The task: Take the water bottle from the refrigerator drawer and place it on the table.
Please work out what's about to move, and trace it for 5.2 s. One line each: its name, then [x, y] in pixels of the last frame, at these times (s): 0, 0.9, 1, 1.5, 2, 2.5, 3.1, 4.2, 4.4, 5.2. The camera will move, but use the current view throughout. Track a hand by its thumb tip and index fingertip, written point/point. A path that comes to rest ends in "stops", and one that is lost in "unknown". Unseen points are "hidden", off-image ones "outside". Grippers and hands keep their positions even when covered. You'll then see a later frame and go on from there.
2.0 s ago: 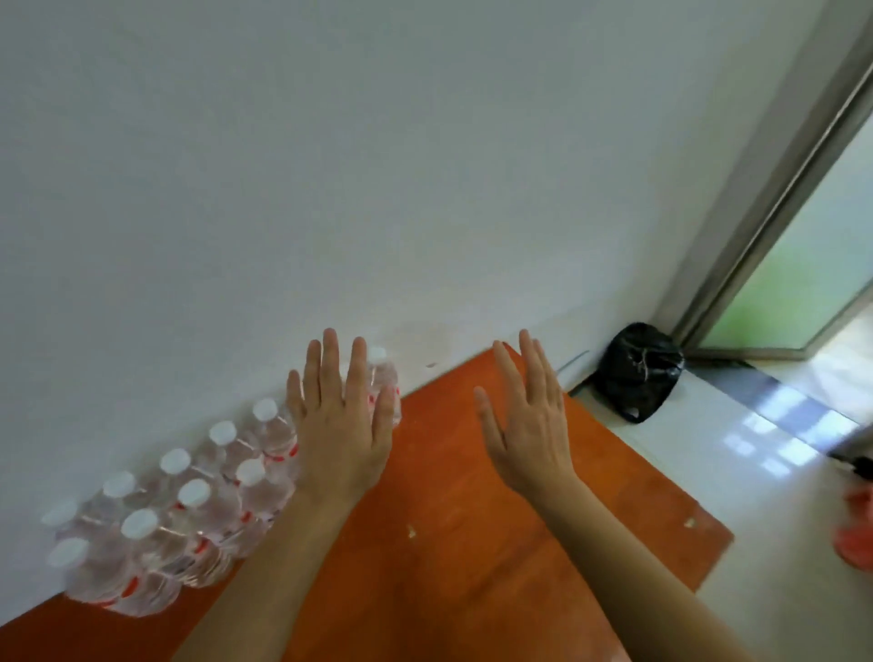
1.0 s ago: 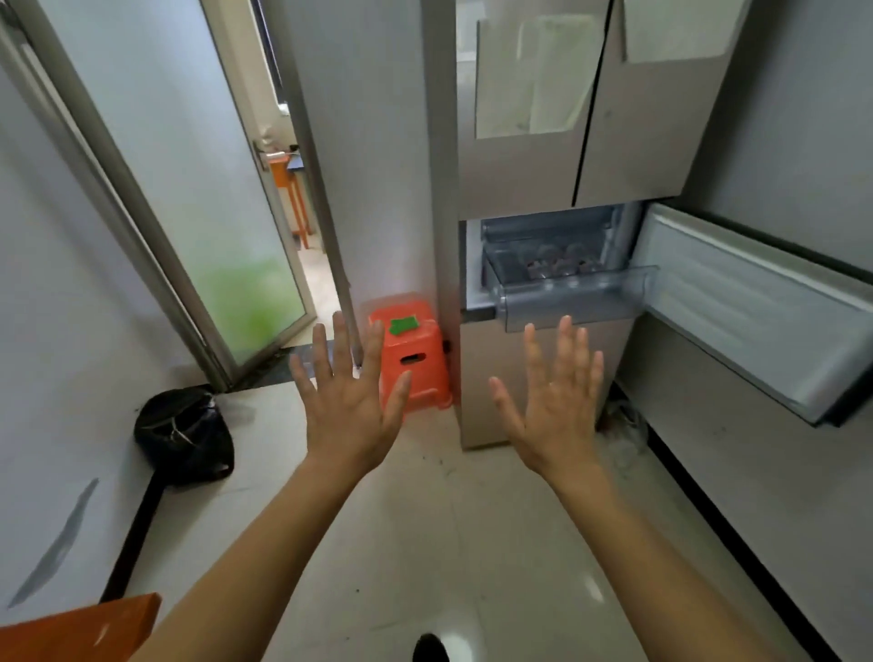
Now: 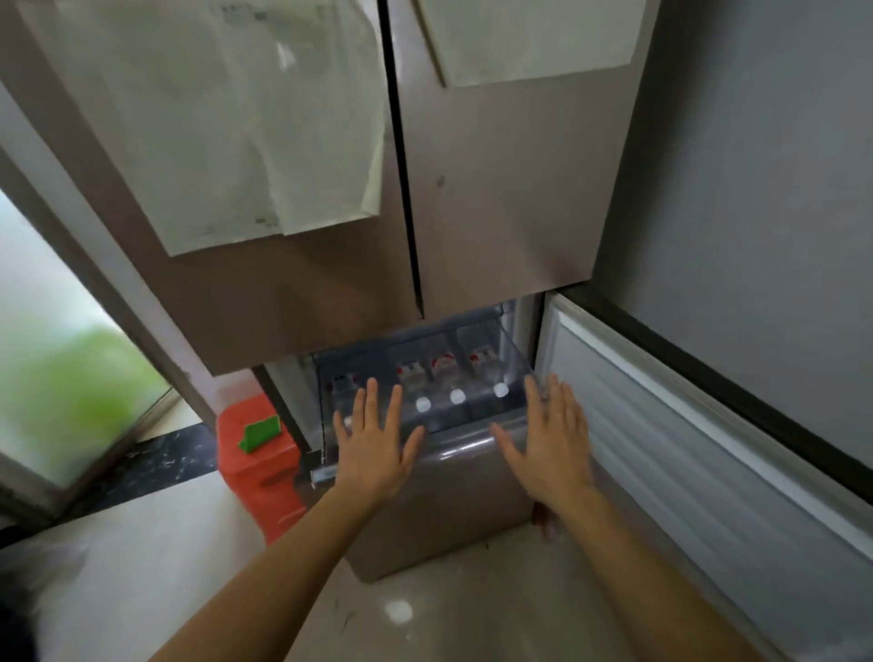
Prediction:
clear water bottle with red label: [413, 378] [413, 378] [416, 380] [411, 394] [403, 418] [411, 413] [379, 386] hidden hidden hidden
clear water bottle with red label: [445, 367] [445, 367] [446, 372] [455, 381] [470, 391] [477, 394] [453, 365] hidden hidden hidden
left hand: [419, 425]/[393, 382] [436, 413]/[429, 390] [435, 413]/[430, 393] [417, 442]/[422, 434] [409, 393]/[397, 383] [436, 416]/[401, 396] [399, 372]/[364, 355] unknown
right hand: [496, 421]/[535, 372] [462, 407]/[441, 387] [462, 411]/[437, 389] [467, 427]/[461, 430] [464, 385]/[461, 371] [463, 415]/[471, 377] [435, 379]/[449, 330] unknown

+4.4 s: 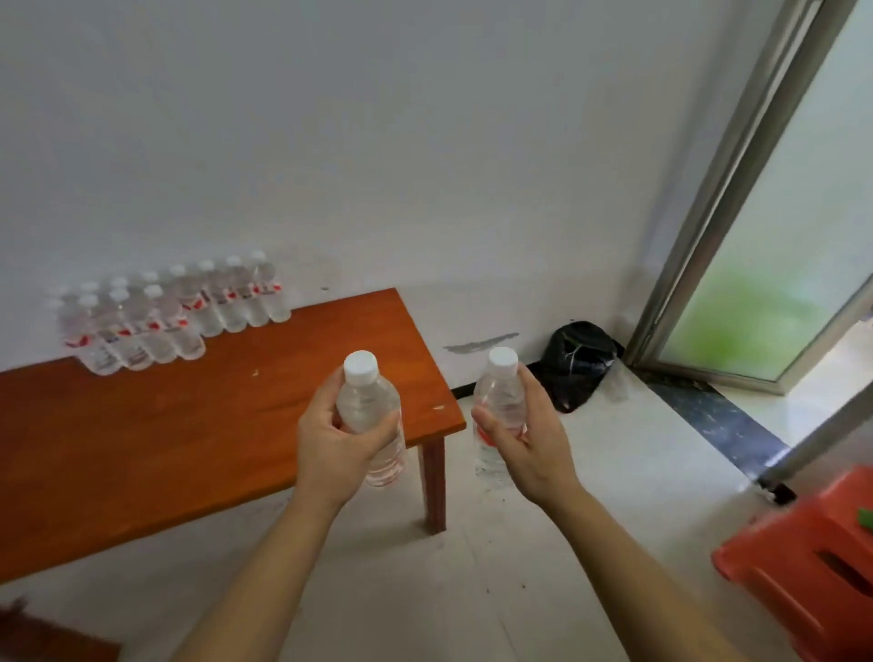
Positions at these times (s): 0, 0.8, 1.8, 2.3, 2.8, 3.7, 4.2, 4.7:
clear water bottle with red label: [371, 419] [210, 302] [197, 306] [200, 308] [200, 308] hidden hidden hidden
clear water bottle with red label: [499, 414] [272, 282] [209, 290] [207, 285] [207, 285] hidden hidden hidden
left hand: [400, 416]/[364, 367] [227, 298]/[197, 278] [192, 299]/[184, 282] [179, 266]/[173, 254] [234, 210]/[230, 194] [824, 496]/[841, 417] outside outside
right hand: [475, 407]/[506, 358] [259, 288]/[284, 261] [207, 298]/[222, 279] [217, 274]/[215, 252] [293, 238]/[315, 219] outside unknown

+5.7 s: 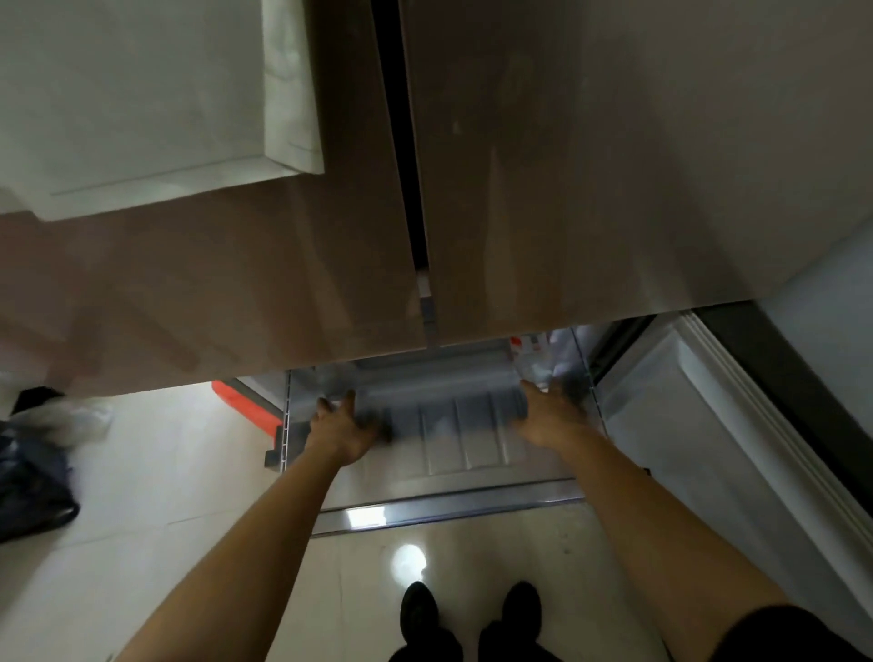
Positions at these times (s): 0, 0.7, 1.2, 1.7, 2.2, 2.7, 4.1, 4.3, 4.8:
clear water bottle with red label: [334, 384] [347, 404] [343, 400] [400, 430] [390, 428] [217, 507] hidden hidden hidden
clear water bottle with red label: [535, 358] [505, 388] [512, 392] [508, 430] [509, 425] [373, 423] hidden hidden hidden
left hand: [380, 424]/[350, 388] [395, 481]/[385, 445] [386, 427]/[363, 406] [412, 411]/[390, 400] [423, 446]/[377, 401] [279, 500]/[173, 459] unknown
right hand: [511, 422]/[519, 379] [466, 482]/[472, 420] [480, 421]/[491, 394] [485, 419]/[514, 389] [480, 449]/[520, 393] [351, 467]/[355, 387] unknown

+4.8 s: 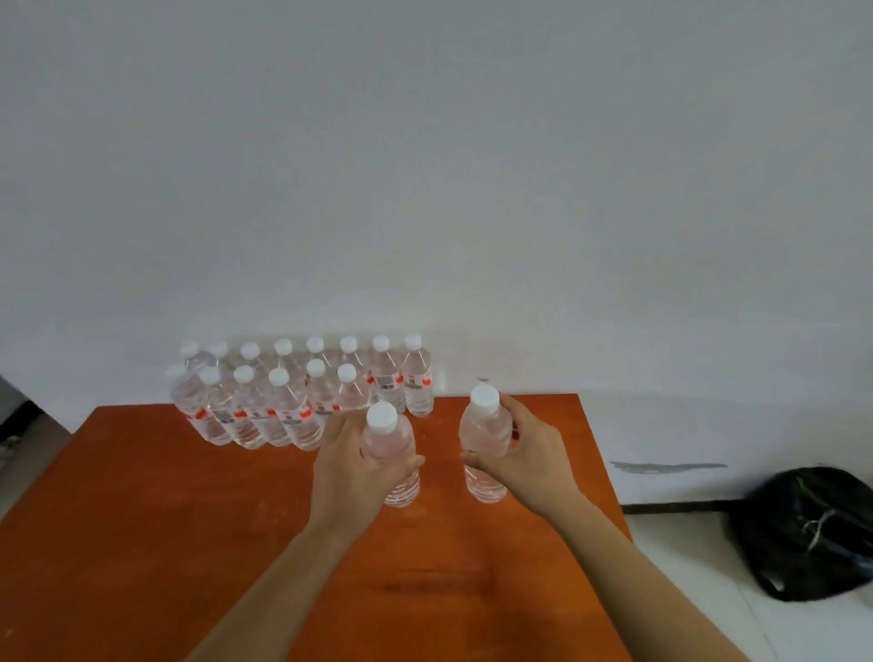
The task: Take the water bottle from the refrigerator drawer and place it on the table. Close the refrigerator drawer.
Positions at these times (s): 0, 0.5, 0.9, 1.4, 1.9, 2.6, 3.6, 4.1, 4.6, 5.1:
clear water bottle with red label: [391, 455] [373, 376] [378, 381] [384, 381] [387, 371] hidden hidden hidden hidden hidden
clear water bottle with red label: [486, 444] [443, 409] [422, 407] [421, 403] [419, 406] [419, 406] hidden hidden hidden hidden
left hand: [425, 460]/[383, 412] [396, 389]/[377, 352] [395, 388]/[373, 364] [393, 397]/[370, 367] [385, 313]/[373, 292] [837, 528]/[842, 414] unknown
right hand: [457, 458]/[487, 391] [409, 408]/[434, 370] [412, 395]/[427, 374] [406, 399]/[421, 375] [463, 326]/[481, 303] outside unknown

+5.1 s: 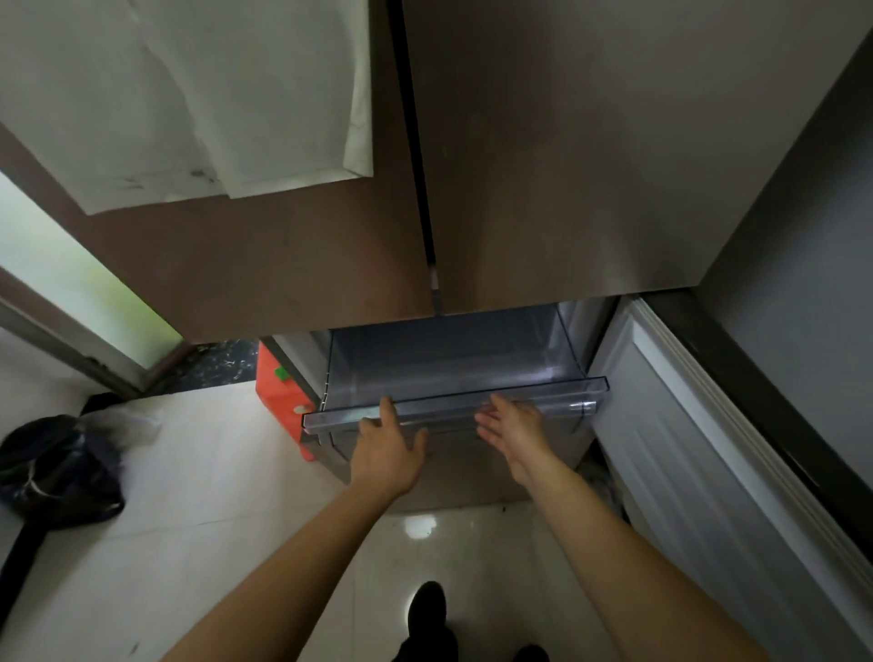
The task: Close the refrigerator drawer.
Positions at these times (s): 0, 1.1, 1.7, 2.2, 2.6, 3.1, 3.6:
clear plastic refrigerator drawer: [450, 369] [434, 349] stops
refrigerator compartment door: [730, 464] [730, 464] [730, 464] [767, 549] [731, 512] [647, 534] [490, 445]
left hand: [426, 427]/[389, 396] [377, 393]/[379, 337] [471, 399]/[465, 361] [837, 588]/[859, 514] outside/[869, 510] outside/[731, 611] [318, 645]/[327, 534]
right hand: [491, 399]/[488, 405] [475, 354]/[482, 327] [576, 410]/[602, 382] outside outside outside [420, 545]/[498, 510]

